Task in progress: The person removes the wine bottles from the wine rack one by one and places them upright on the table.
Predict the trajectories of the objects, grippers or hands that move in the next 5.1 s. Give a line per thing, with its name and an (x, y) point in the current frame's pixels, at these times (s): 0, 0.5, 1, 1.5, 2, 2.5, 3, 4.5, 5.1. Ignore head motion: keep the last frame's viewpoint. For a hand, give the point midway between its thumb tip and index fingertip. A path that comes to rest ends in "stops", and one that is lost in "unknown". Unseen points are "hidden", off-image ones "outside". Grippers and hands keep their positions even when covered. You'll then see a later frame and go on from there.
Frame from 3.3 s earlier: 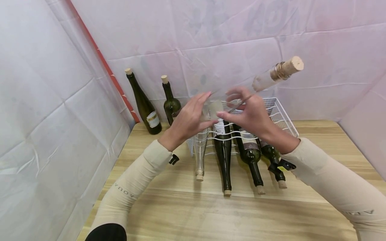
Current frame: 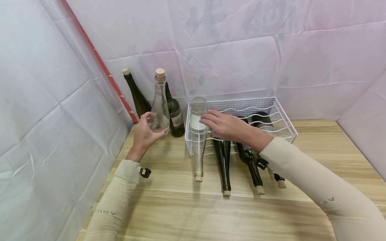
clear bottle with gold and white label: (160, 107) (154, 112) (150, 115) (150, 116) (145, 116) stops
left hand: (164, 122) (160, 125) (157, 128) (157, 129) (155, 128) (156, 128) (156, 127) (150, 124) (149, 125)
right hand: (212, 126) (209, 125) (209, 124) (208, 126) (207, 126) (205, 126) (205, 127) stops

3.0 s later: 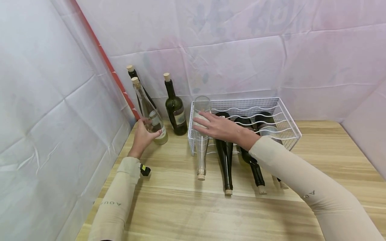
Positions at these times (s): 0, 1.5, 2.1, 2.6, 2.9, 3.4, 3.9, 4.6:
clear bottle with white label: (202, 134) (202, 134) (201, 134) (202, 133) (203, 132) (204, 129) (207, 124) (208, 119)
left hand: (159, 125) (153, 121) (152, 123) (151, 123) (152, 123) (156, 121) (161, 118) (175, 114)
right hand: (208, 126) (206, 126) (206, 125) (207, 125) (208, 123) (211, 118) (217, 113) (218, 109)

